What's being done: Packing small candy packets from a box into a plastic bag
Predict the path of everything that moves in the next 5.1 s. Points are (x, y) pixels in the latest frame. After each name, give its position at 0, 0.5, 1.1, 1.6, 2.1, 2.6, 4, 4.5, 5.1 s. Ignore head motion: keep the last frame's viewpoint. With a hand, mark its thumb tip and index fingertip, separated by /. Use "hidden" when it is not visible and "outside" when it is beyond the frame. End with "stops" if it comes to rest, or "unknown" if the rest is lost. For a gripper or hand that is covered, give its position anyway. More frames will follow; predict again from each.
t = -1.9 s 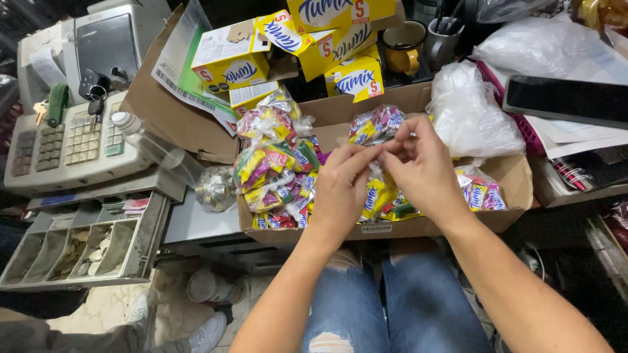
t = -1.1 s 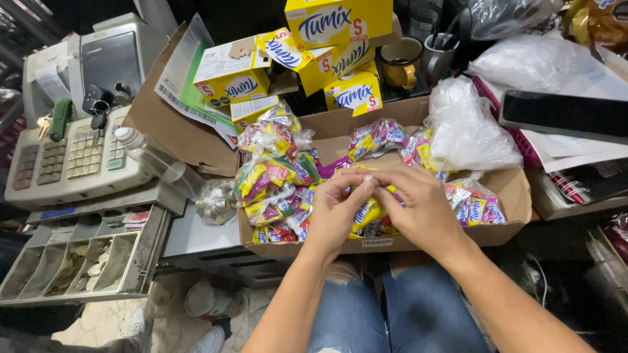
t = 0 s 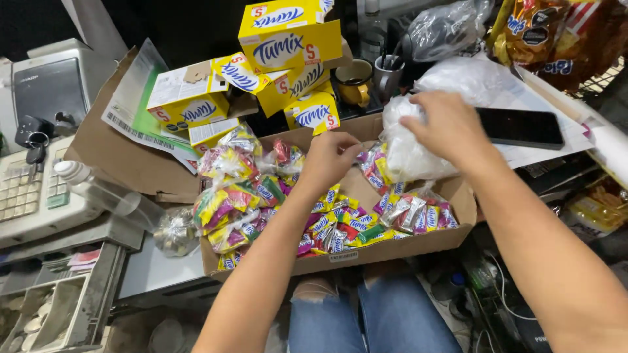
bundle of empty plastic bags: (414, 145) (389, 161) (392, 164) (400, 169) (409, 171) (408, 160) (408, 168) (408, 168) (414, 129)
clear plastic bag: hidden hidden (363, 148) (363, 151) (357, 151) (325, 107) (338, 150) (347, 162) (314, 166)
knotted clear bag of candies: (418, 213) (418, 213) (418, 213) (418, 213) (418, 213) (418, 213) (418, 213) (418, 213) (407, 206)
left hand: (362, 147)/(363, 144) (350, 141)/(354, 115) (358, 143)/(356, 135) (352, 142)/(350, 142) (338, 129)/(334, 139) (285, 113)/(290, 110) (315, 107)/(305, 126) (333, 132)/(323, 143) (315, 129)/(320, 124)
right hand: (408, 119)/(411, 103) (384, 163)/(380, 160) (372, 160)/(373, 145) (360, 154)/(360, 150) (383, 154)/(385, 156) (401, 132)/(396, 127) (337, 125)/(348, 104) (345, 129)/(356, 112) (396, 190)/(402, 181)

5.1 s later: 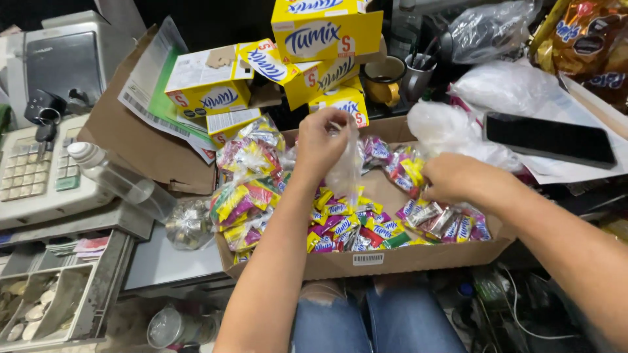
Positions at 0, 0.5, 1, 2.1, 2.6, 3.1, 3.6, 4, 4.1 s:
bundle of empty plastic bags: (456, 135) (455, 132) (446, 148) stops
clear plastic bag: (343, 167) (349, 165) (365, 183) (357, 157) (354, 153) (369, 168) (361, 158) (367, 160) (369, 160)
knotted clear bag of candies: (444, 219) (462, 204) (442, 234) stops
yellow candy packet: hidden hidden hidden hidden (416, 202) (348, 113) hidden hidden hidden
green candy packet: hidden hidden hidden hidden (412, 229) (412, 229) (399, 232) (412, 197) (398, 164)
left hand: (348, 128)/(355, 123) (337, 128)/(364, 132) (351, 144)/(377, 136) (341, 138)/(344, 110) (332, 140)/(334, 113) (345, 163)/(362, 136) (339, 148)/(346, 118) (353, 148)/(360, 130) (355, 149)/(365, 130)
right hand: (425, 198)/(431, 189) (446, 186)/(450, 185) (417, 231)/(418, 224) (368, 256)/(374, 207) (407, 188)/(399, 193) (347, 120)/(339, 107) (397, 243)/(398, 227) (408, 194)/(413, 189) (400, 158)/(403, 147)

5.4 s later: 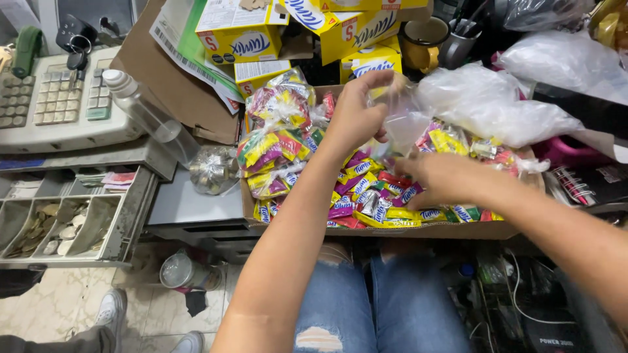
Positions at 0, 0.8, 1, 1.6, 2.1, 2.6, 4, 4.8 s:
yellow candy packet: (408, 194) (400, 74) hidden hidden hidden hidden hidden hidden
green and yellow candy packet: (465, 213) (465, 213) (465, 213) (457, 169) (401, 101) hidden hidden hidden
yellow candy packet: hidden (435, 196) (435, 196) (435, 196) (435, 196) (435, 196) hidden (395, 60)
red candy packet: (394, 179) (394, 179) (394, 179) (394, 179) (394, 179) (394, 179) (395, 182) (379, 160)
left hand: (377, 109)/(393, 79) (383, 111)/(395, 74) (379, 108)/(384, 68) (380, 110)/(394, 77) (390, 112)/(400, 79) (380, 111)/(395, 72) (367, 100)/(380, 65) (380, 111)/(394, 74)
right hand: (406, 205)/(398, 177) (399, 88)/(402, 65) (423, 178)/(424, 183) (451, 171)/(443, 167) (407, 94)/(404, 88) (414, 114)/(419, 114) (397, 202)/(385, 176) (396, 73)/(387, 79)

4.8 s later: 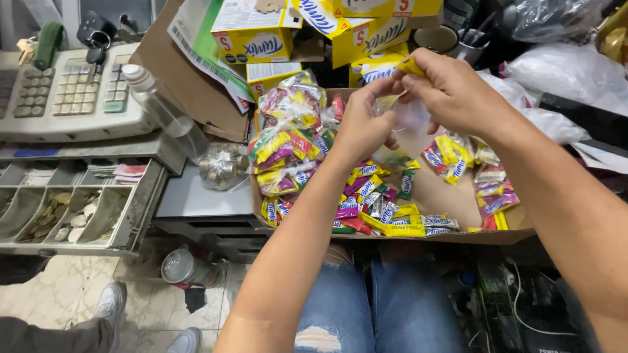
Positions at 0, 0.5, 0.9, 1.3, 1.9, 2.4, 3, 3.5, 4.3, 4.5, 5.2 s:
clear plastic bag: (404, 126) (392, 108) (392, 106) (396, 123) (363, 90) (379, 89) (399, 117) (398, 121) (402, 121) (394, 120) (392, 120)
red candy packet: (387, 163) (376, 145) (377, 143) hidden hidden hidden hidden hidden hidden hidden hidden
green candy packet: (406, 183) (406, 183) (406, 185) (416, 91) hidden hidden hidden hidden hidden hidden hidden
yellow candy packet: hidden hidden (397, 157) (397, 157) (397, 157) (387, 159) (423, 81) (406, 90) (411, 85) hidden hidden
silver candy packet: hidden hidden hidden hidden hidden hidden hidden (410, 171) (410, 171) (410, 171) (419, 116)
left hand: (389, 116)/(404, 81) (366, 96)/(366, 60) (365, 98)/(366, 60) (379, 105)/(389, 65) (341, 80)/(324, 40) (360, 82)/(349, 40) (394, 100)/(397, 66) (393, 110)/(405, 62) (391, 107)/(402, 67) (383, 105)/(389, 63) (388, 105)/(389, 65)
right hand: (407, 80)/(398, 85) (395, 186)/(384, 166) (414, 194)/(413, 183) (411, 97)/(435, 81) (410, 132)/(412, 123) (384, 183)/(380, 170) (426, 85)/(420, 71) (414, 99)/(391, 80) (412, 86)/(399, 68) (408, 122)/(406, 117) (416, 121)/(420, 104)

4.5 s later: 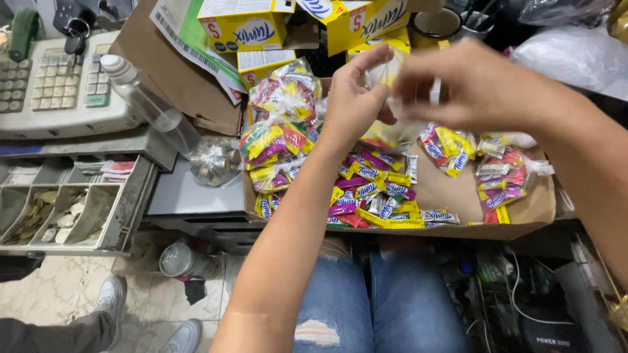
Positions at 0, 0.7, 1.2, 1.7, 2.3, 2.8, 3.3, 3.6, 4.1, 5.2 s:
clear plastic bag: (392, 108) (391, 109) (402, 98) (400, 102) (396, 98) (396, 94) (399, 98) (392, 105) (394, 93) (388, 106)
silver candy packet: (411, 169) (419, 104) hidden hidden hidden hidden hidden hidden hidden hidden
yellow candy packet: hidden hidden hidden hidden hidden (392, 156) (398, 149) (387, 84) hidden hidden
left hand: (381, 93)/(387, 46) (387, 92)/(387, 48) (374, 91)/(378, 45) (378, 96)/(387, 51) (371, 89)/(376, 51) (372, 92)/(379, 51) (371, 93)/(382, 51) (369, 91)/(379, 50) (366, 86)/(375, 47) (371, 86)/(380, 46)
right hand: (408, 110)/(406, 105) (416, 110)/(420, 91) (395, 179)/(388, 173) (447, 128)/(439, 129) (400, 169)/(390, 163) (399, 163)/(393, 163) (426, 158)/(417, 156) (402, 85)/(402, 77) (383, 169)/(377, 165) (409, 97)/(400, 88)

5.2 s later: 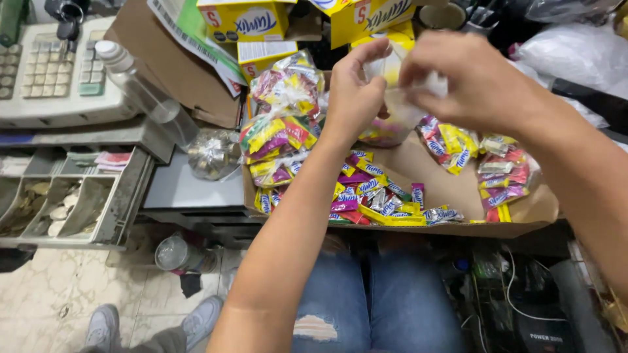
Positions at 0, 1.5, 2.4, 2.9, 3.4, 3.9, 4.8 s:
purple candy packet: (417, 194) (410, 90) hidden hidden hidden hidden hidden
green candy packet: (397, 190) (397, 190) (415, 176) (413, 76) hidden hidden hidden
yellow candy packet: hidden hidden (416, 187) (416, 187) (419, 196) (390, 81) hidden
green and yellow candy packet: hidden hidden hidden hidden hidden (440, 224) (426, 194)
left hand: (376, 81)/(387, 41) (383, 92)/(393, 52) (380, 89)/(392, 51) (394, 82)/(401, 50) (387, 87)/(392, 50) (375, 95)/(390, 53) (378, 94)/(395, 54)
right hand: (416, 93)/(407, 85) (421, 99)/(431, 99) (423, 187)/(425, 182) (410, 86)/(398, 65) (416, 204)/(430, 188) (420, 100)/(410, 100) (441, 204)/(433, 188)

